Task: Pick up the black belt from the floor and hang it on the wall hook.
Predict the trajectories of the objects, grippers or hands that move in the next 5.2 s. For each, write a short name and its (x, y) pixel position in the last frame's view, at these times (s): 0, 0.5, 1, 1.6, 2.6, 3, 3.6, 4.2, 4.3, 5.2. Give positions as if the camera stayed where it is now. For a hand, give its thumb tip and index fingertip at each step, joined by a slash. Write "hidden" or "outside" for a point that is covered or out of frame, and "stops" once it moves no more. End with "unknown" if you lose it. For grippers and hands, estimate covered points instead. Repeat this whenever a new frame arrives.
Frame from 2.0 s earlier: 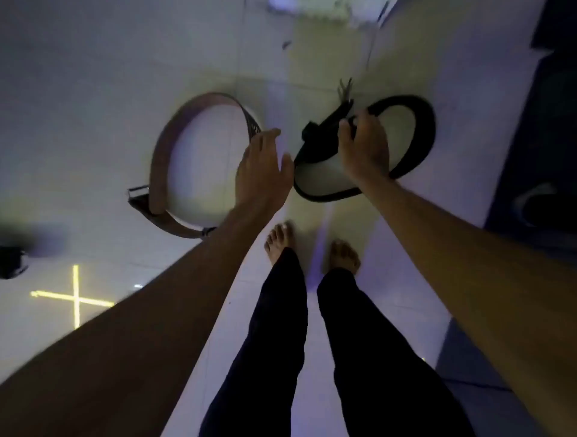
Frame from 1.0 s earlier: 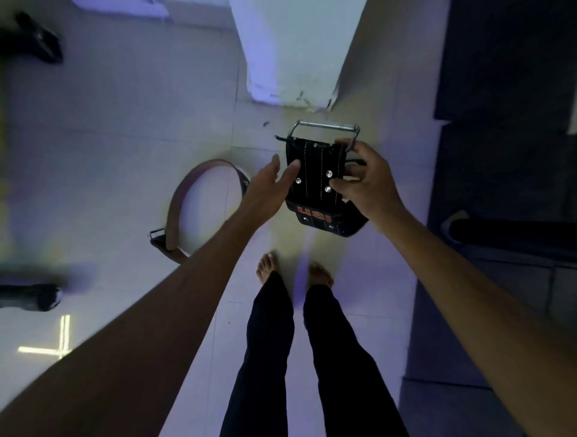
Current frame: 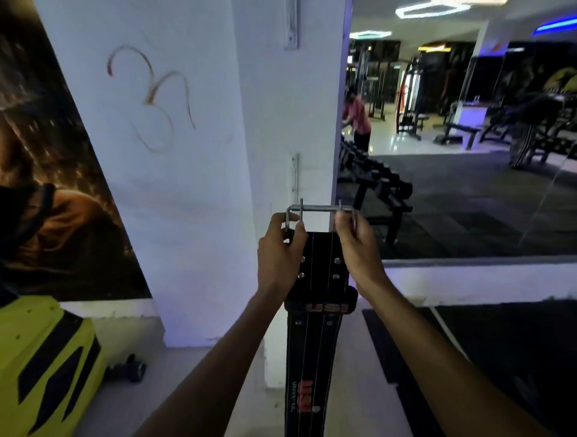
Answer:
black USI weightlifting belt: (314, 338) (335, 250) (339, 187) (336, 203) (338, 183) (326, 191) (337, 195) (329, 199) (333, 205) (344, 212)
left hand: (298, 223)/(299, 220) (309, 47)/(301, 36) outside outside outside outside outside (310, 156)/(313, 160) (311, 203)/(317, 201) (319, 243)/(324, 239)
right hand: (341, 211)/(332, 223) (366, 11)/(348, 31) (369, 38)/outside (340, 188)/(342, 176) (351, 201)/(349, 194) (386, 19)/outside outside outside outside outside

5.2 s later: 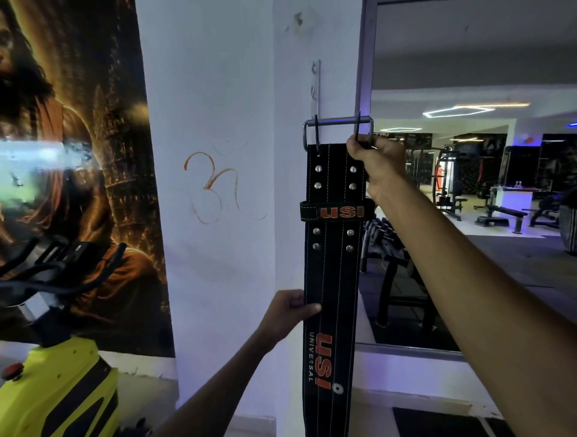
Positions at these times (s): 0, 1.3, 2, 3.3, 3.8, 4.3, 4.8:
black USI weightlifting belt: (332, 288) (342, 300) (341, 281) (307, 224) stops
left hand: (316, 313)/(321, 310) (315, 164)/(321, 159) (312, 165)/(320, 159) (298, 150)/(299, 148) (299, 150)/(300, 148) (301, 157)/(290, 152) (303, 159)/(297, 161)
right hand: (345, 145)/(351, 139) (359, 161)/(353, 154) (358, 161)/(359, 152) (321, 150)/(322, 147) (321, 151)/(321, 147) (321, 157)/(332, 148) (322, 159)/(331, 155)

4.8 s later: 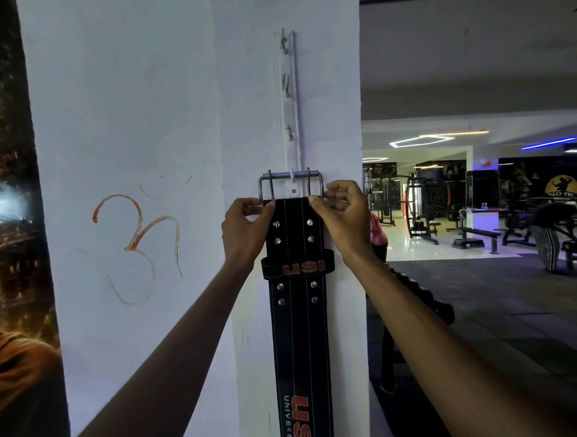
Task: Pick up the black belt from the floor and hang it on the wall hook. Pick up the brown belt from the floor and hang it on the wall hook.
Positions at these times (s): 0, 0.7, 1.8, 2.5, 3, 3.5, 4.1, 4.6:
left hand: (276, 199)/(265, 203) (257, 300)/(250, 293) unknown
right hand: (312, 198)/(328, 189) (324, 305)/(322, 290) unknown

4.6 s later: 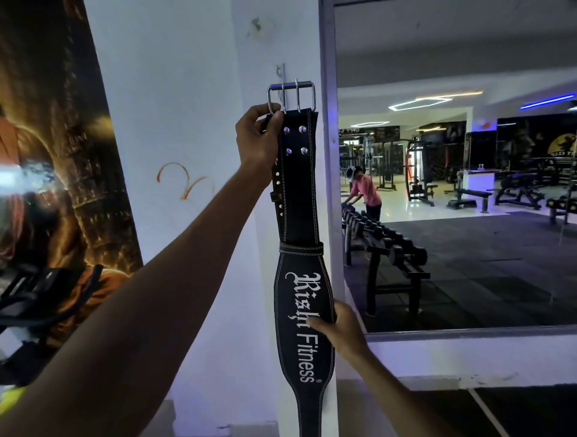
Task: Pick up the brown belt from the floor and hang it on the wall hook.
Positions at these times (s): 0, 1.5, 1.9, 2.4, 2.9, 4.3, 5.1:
brown and black Rishi Fitness belt: (301, 257) (295, 286) (302, 281) (303, 293) (305, 303) (304, 326) (319, 319)
left hand: (276, 119)/(279, 114) (281, 179)/(281, 160) (288, 263)/(296, 262) (298, 323)/(295, 322) (297, 321)/(299, 320) (280, 181)/(286, 172) (290, 186)/(295, 178)
right hand: (305, 320)/(310, 309) (293, 154)/(298, 138) (303, 150)/(311, 134) (306, 165)/(313, 149) (306, 175)/(314, 160) (303, 192)/(301, 171) (316, 192)/(311, 174)

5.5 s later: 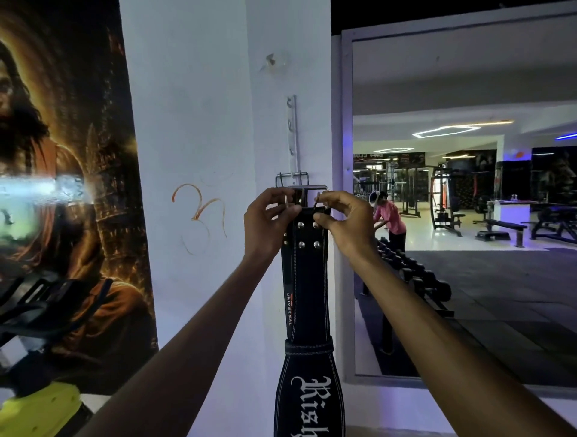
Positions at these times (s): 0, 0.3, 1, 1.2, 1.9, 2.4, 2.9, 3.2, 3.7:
brown and black Rishi Fitness belt: (309, 351) (299, 318) (286, 243) (288, 231) (295, 217) stops
left hand: (296, 209)/(294, 197) (284, 190)/(284, 180) (279, 155)/(281, 154) (280, 151)/(281, 146) (285, 135)/(276, 122) (286, 141)/(276, 130) (288, 132)/(283, 137) (286, 134)/(282, 138) (283, 152)/(273, 148)
right hand: (315, 217)/(316, 199) (303, 198)/(305, 186) (291, 158)/(294, 143) (291, 150)/(292, 136) (293, 136)/(299, 123) (294, 140)/(298, 129) (293, 129)/(302, 125) (295, 130)/(301, 125) (295, 154)/(301, 145)

